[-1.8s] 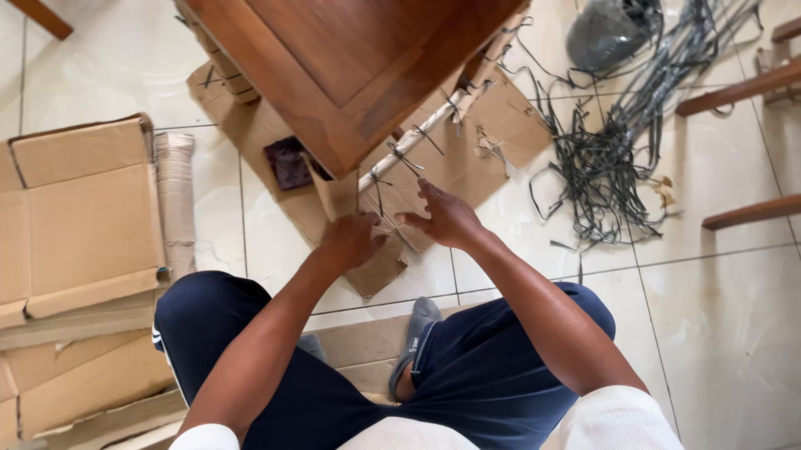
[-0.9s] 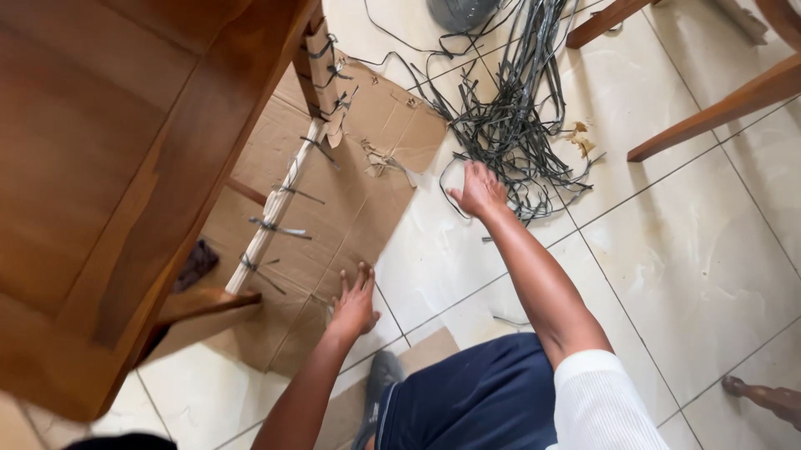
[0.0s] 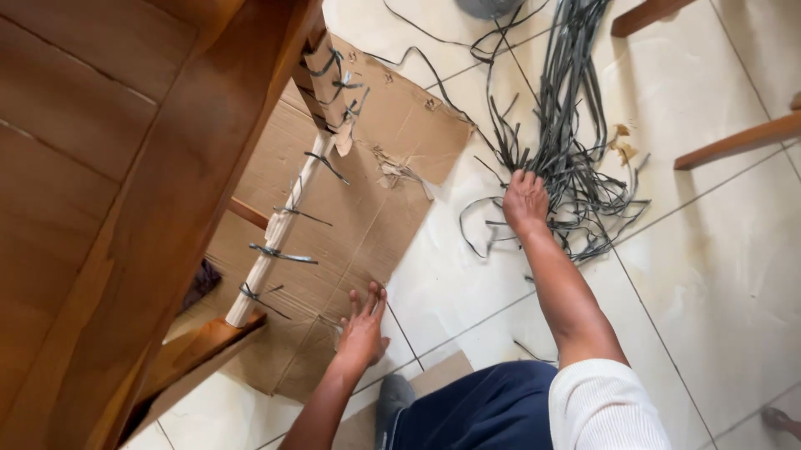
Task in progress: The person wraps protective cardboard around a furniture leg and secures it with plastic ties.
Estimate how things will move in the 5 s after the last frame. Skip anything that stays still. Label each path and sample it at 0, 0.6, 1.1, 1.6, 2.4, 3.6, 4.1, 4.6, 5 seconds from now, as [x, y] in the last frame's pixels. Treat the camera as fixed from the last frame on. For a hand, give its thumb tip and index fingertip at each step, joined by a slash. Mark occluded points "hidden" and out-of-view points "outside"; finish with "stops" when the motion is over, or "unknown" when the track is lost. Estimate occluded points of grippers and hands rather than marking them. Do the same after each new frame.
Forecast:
cardboard leg wrap: [194, 378] [194, 378] [194, 378] [194, 378] [194, 378] [158, 394] [140, 419] outside outside
bundle of grey plastic ties: [566, 150] [586, 202] [550, 180] stops
grey plastic tie: [422, 56] [422, 56] [429, 43] [343, 248] [269, 383] [208, 392] [201, 409] [163, 374] [157, 407]
left hand: [388, 343]/[383, 289] [398, 336]/[391, 282] [392, 327]/[384, 275] [356, 257]/[375, 254] [302, 413]/[303, 398] [208, 382]/[139, 353] [220, 381]/[157, 334] [129, 371]/[140, 341] [161, 392]/[158, 382]
right hand: [517, 186]/[519, 179] [493, 214]/[516, 213] [483, 141]/[486, 132] [395, 292]/[388, 287] [284, 355]/[292, 350] [219, 365]/[213, 344] [165, 422]/[174, 338] [172, 408]/[161, 339] [163, 411]/[158, 351]

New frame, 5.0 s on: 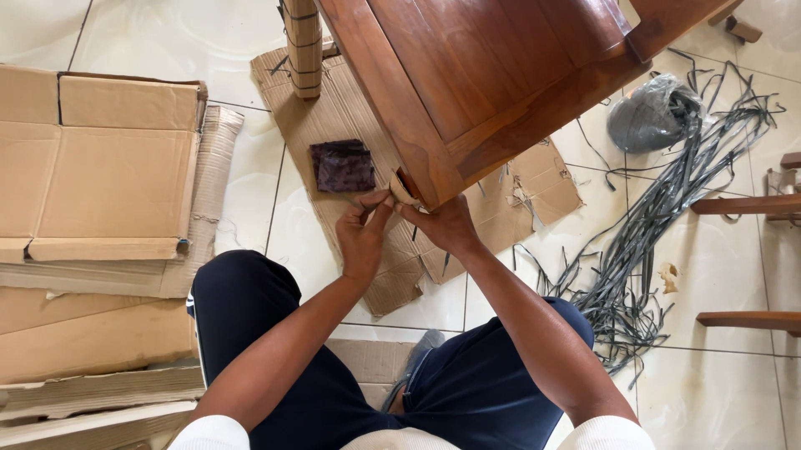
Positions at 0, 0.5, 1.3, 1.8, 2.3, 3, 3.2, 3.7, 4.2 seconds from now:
grey plastic tie: [390, 206] [399, 209] [401, 222] [399, 222] [398, 219] [397, 226] [394, 221] stops
left hand: [389, 203]/[388, 197] [397, 206]/[394, 206] [393, 227]/[395, 228] [391, 231]/[392, 228] [393, 235]/[393, 229] [388, 241]/[385, 237] [379, 225]/[379, 220] [389, 219]/[388, 220] [391, 219]/[394, 218]
right hand: [398, 208]/[407, 181] [415, 211]/[424, 205] [398, 246]/[397, 242] [411, 226]/[409, 222] [401, 217]/[401, 225] [403, 227]/[404, 220] [402, 230]/[400, 221] [397, 232]/[401, 229] [399, 234]/[401, 229]

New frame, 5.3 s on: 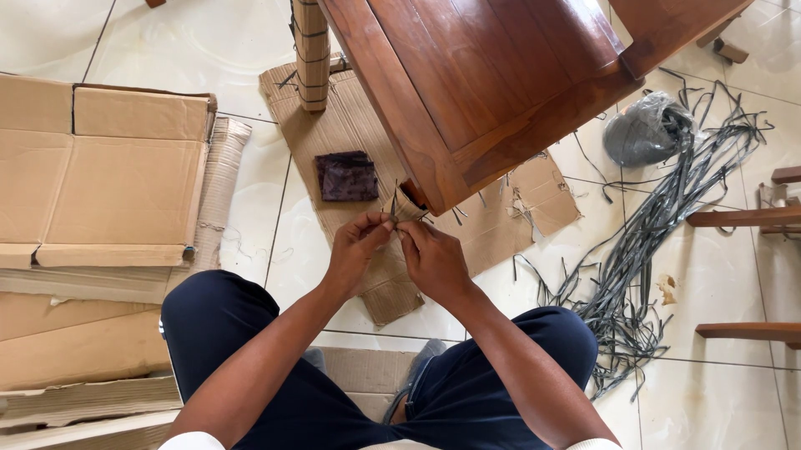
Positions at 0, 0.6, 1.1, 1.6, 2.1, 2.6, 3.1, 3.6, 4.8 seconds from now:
grey plastic tie: [394, 219] [399, 229] [412, 212] [414, 211] [414, 210] [418, 212] [409, 219] stops
left hand: [387, 228]/[391, 221] [389, 235]/[389, 234] [382, 196]/[379, 202] [384, 184]/[383, 192] [372, 199]/[374, 206] [385, 209]/[387, 214] [402, 230]/[400, 233] [386, 215]/[397, 215] [403, 213]/[403, 215]
right hand: [402, 235]/[400, 227] [407, 239]/[406, 231] [433, 228]/[429, 219] [430, 238]/[426, 226] [435, 216]/[430, 206] [435, 219]/[427, 216] [415, 230]/[407, 216] [405, 226]/[406, 216] [411, 223]/[414, 218]

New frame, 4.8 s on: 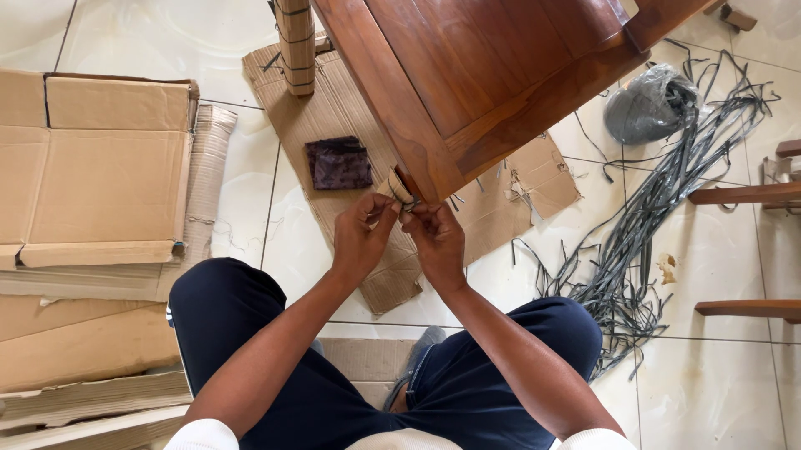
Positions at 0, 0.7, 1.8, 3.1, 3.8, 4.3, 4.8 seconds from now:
small cutter blade: hidden hidden hidden [405, 221] [403, 230] [401, 235] [402, 242]
left hand: [397, 207]/[397, 208] [396, 216]/[399, 213] [397, 219]/[398, 212] [390, 201]/[387, 198] [398, 212]/[396, 208] [398, 216]/[397, 212] [404, 224]/[390, 211]
right hand: [406, 216]/[409, 211] [406, 221]/[405, 210] [407, 226]/[403, 216] [417, 231]/[415, 228] [407, 244]/[410, 246] [397, 250]/[400, 243] [394, 258]/[393, 253]

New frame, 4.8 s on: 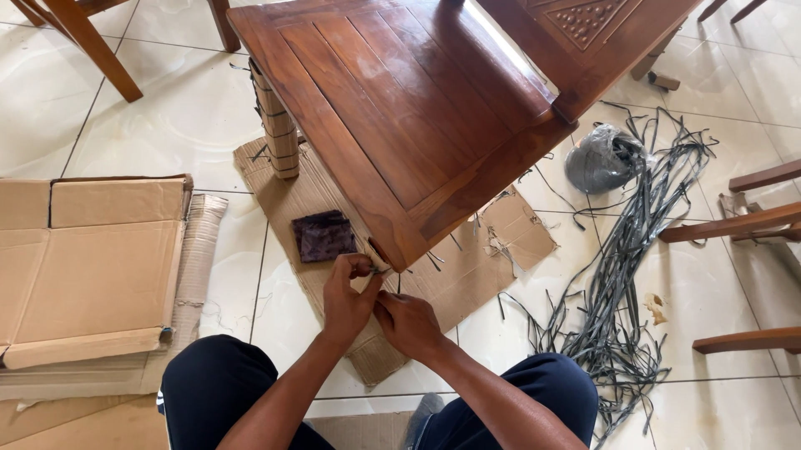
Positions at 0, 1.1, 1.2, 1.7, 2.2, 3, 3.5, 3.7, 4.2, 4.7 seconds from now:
grey plastic tie: [378, 271] [382, 254] stops
grey plastic tie: hidden hidden hidden hidden hidden hidden hidden [554, 359] [527, 333] [497, 332]
small cutter blade: [382, 291] [431, 325] [436, 328] [423, 317] [425, 333] hidden hidden hidden hidden hidden
left hand: [381, 274]/[366, 263] [433, 330]/[427, 319] [438, 334]/[430, 321] [447, 362]/[444, 342] [440, 370]/[441, 351] [426, 372]/[425, 354] [430, 371]/[429, 354] [430, 371]/[429, 354] [438, 359]/[437, 343] [442, 333]/[445, 334]
right hand: [376, 308]/[375, 303] [444, 327]/[443, 320] [452, 331]/[453, 324] [484, 345]/[488, 340] [500, 355]/[512, 343] [499, 337]/[500, 340] [513, 338]/[512, 342] [529, 358]/[532, 355] [490, 325]/[486, 320] [458, 315]/[454, 317]

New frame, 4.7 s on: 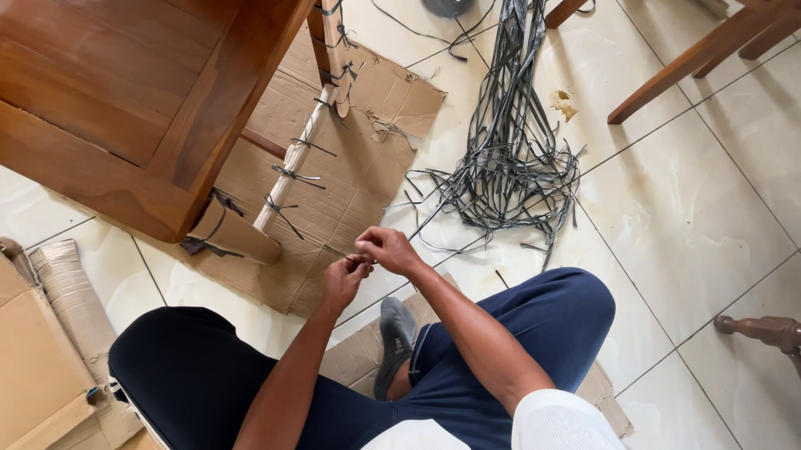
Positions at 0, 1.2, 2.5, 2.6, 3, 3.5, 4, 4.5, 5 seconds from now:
grey plastic tie: [413, 234] [380, 257] [261, 177] [264, 172] [283, 219] [286, 235] [286, 233] [269, 227] [280, 218]
left hand: [366, 262]/[370, 261] [356, 242]/[363, 244] [159, 253]/[160, 251] [159, 256]/[159, 254] [276, 290]/[275, 276] [292, 251]/[305, 249] [286, 243]/[293, 241] [261, 236]/[274, 230] [260, 237]/[274, 234]
right hand: [359, 245]/[360, 246] [370, 260]/[369, 260] [281, 162]/[299, 165] [274, 161]/[288, 165] [286, 201]/[306, 199] [271, 228]/[292, 232] [280, 227]/[292, 228] [268, 218]/[286, 239] [294, 205]/[307, 216]

